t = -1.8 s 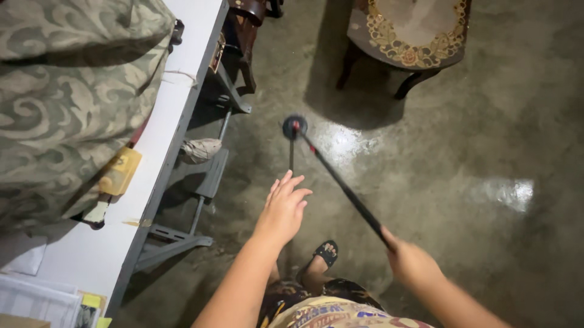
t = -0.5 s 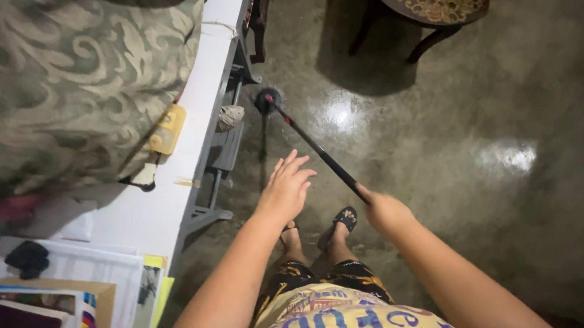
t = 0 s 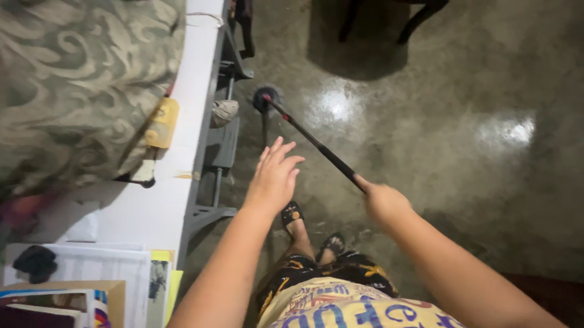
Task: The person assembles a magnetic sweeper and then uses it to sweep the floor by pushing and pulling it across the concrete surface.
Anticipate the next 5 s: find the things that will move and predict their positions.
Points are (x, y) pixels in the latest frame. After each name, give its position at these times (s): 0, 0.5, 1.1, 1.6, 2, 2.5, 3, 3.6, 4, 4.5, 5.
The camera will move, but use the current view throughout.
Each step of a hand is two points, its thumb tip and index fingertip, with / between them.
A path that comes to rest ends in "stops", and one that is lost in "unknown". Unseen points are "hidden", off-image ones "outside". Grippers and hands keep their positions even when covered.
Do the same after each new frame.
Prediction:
long-handled sweeper with round black head: (312, 139) (366, 201) (346, 163) (364, 126) (381, 151) (405, 130) (431, 171) (457, 102) (456, 179) (482, 84) (483, 112)
left hand: (297, 172)/(301, 161) (325, 197)/(331, 186) (308, 175)/(315, 165) (310, 160)/(318, 151) (331, 159)/(340, 150) (347, 151)/(356, 142) (384, 148)/(393, 139) (405, 155)/(417, 146) (429, 145)/(443, 135) (437, 108)/(448, 99) (463, 57)/(475, 48)
right hand: (367, 196)/(355, 176) (425, 292)/(415, 260) (385, 252)/(379, 227) (382, 199)/(383, 181) (399, 237)/(400, 212) (412, 206)/(415, 189) (449, 273)/(452, 247) (459, 163)/(460, 151) (470, 272)/(471, 254) (488, 143)/(487, 129) (493, 192)/(493, 178)

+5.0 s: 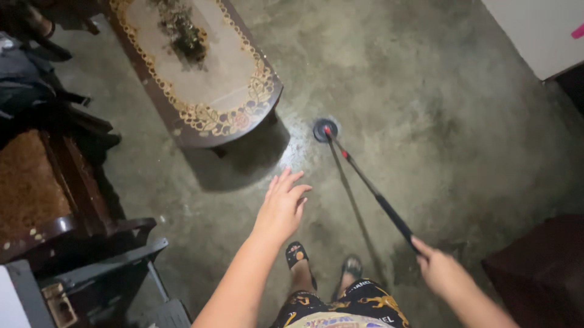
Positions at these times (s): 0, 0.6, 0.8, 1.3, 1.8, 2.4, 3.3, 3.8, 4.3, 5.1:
long-handled sweeper with round black head: (366, 179) (356, 89) (385, 123) (396, 107) (429, 153) (416, 72) (448, 67) (452, 140) (494, 55) (519, 48)
left hand: (303, 201)/(308, 189) (334, 169)/(337, 156) (355, 157)/(360, 144) (382, 143)/(387, 129) (387, 128)/(394, 101) (387, 96)/(398, 72) (399, 82)/(415, 64) (410, 70)/(424, 55) (449, 74)/(462, 58) (488, 48)/(503, 34)
right hand: (420, 258)/(412, 239) (396, 138)/(390, 125) (437, 182)/(430, 165) (429, 161)/(424, 148) (487, 234)/(479, 213) (435, 128)/(432, 115) (458, 121)/(461, 111) (476, 220)/(476, 209) (505, 108)/(505, 100) (521, 107)/(522, 99)

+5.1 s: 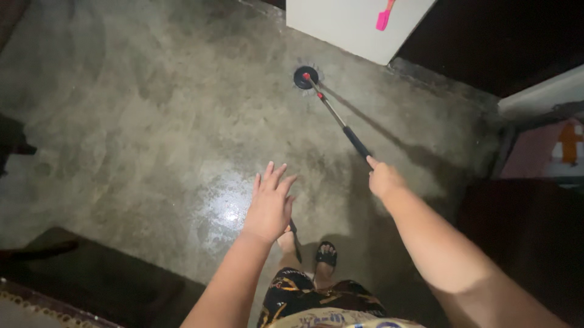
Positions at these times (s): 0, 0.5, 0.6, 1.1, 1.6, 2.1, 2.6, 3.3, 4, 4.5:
long-handled sweeper with round black head: (336, 116) (372, 186) (370, 160) (398, 139) (411, 119) (419, 115) (423, 182) (417, 218) (433, 216) (473, 154)
left hand: (291, 202)/(295, 179) (302, 169)/(309, 145) (306, 169)/(314, 145) (348, 173)/(357, 150) (379, 163)/(388, 142) (396, 168)/(410, 150) (374, 171)/(386, 153) (370, 183)/(383, 165) (386, 198)/(401, 182) (405, 204)/(419, 189)
right hand: (372, 175)/(370, 160) (424, 284)/(420, 260) (414, 239)/(412, 219) (444, 212)/(440, 194) (437, 182)/(435, 168) (448, 176)/(445, 164) (454, 271)/(455, 255) (441, 324)/(444, 306) (449, 316)/(454, 293) (481, 216)/(485, 203)

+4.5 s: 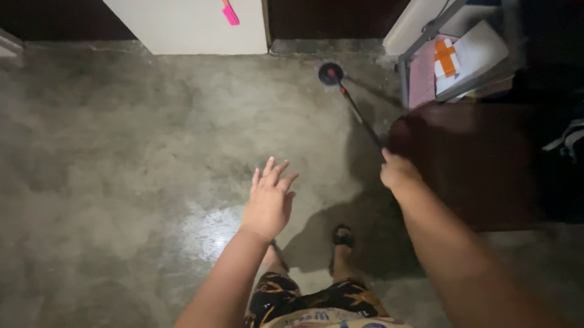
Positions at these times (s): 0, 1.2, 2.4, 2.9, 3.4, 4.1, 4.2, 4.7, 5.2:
long-handled sweeper with round black head: (356, 109) (416, 163) (415, 125) (397, 112) (376, 180) (355, 236) (342, 233) (315, 239) (284, 274)
left hand: (291, 196)/(297, 175) (374, 186)/(382, 164) (371, 201)/(375, 179) (359, 202)/(362, 180) (356, 219)/(357, 197) (337, 300)/(330, 277) (332, 307)/(323, 286) (346, 327)/(333, 309) outside
right hand: (384, 163)/(385, 148) (450, 237)/(448, 223) (436, 178)/(434, 159) (435, 172)/(426, 149) (458, 261)/(438, 231) (450, 295)/(418, 265) (441, 284)/(409, 257) (405, 257)/(372, 243) (349, 256)/(326, 243)

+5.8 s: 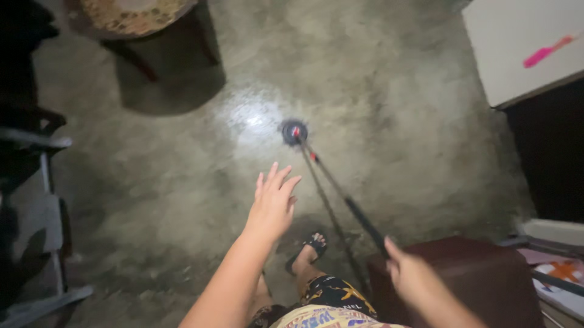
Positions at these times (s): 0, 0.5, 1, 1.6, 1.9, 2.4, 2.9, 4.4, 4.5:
long-handled sweeper with round black head: (337, 186) (298, 157) (279, 204) (301, 256) (284, 247) (280, 277) (210, 246) (173, 326) (142, 307)
left hand: (291, 201)/(297, 178) (252, 230)/(254, 208) (239, 248)/(239, 227) (258, 308)/(255, 288) outside/(250, 317) outside outside outside outside
right hand: (390, 265)/(387, 239) (335, 220)/(335, 198) (329, 272)/(325, 247) outside/(362, 305) (348, 300)/(337, 276) outside/(340, 318) (264, 291)/(254, 267) outside outside/(205, 319)

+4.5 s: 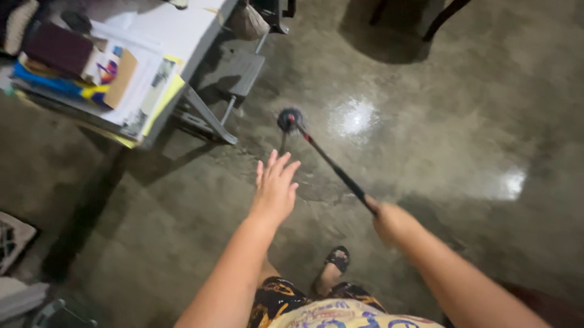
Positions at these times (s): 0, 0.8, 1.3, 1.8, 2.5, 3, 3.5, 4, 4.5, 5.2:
long-handled sweeper with round black head: (327, 159) (270, 156) (279, 185) (257, 149) (272, 163) (303, 232) (295, 229) (272, 193) (323, 264) (332, 273)
left hand: (295, 187)/(297, 163) (241, 176)/(246, 154) (226, 181)/(230, 159) (237, 189)/(242, 168) (261, 218)/(266, 196) (274, 238)/(277, 217) (261, 249)/(266, 227) (246, 255)/(251, 234) (247, 259)/(254, 240) (269, 285)/(281, 267)
right hand: (382, 218)/(367, 199) (316, 220)/(307, 199) (338, 260)/(328, 233) (301, 209)/(292, 188) (319, 216)/(306, 196) (376, 319)/(354, 285) (357, 313)/(341, 281) (319, 261)/(310, 237) outside outside

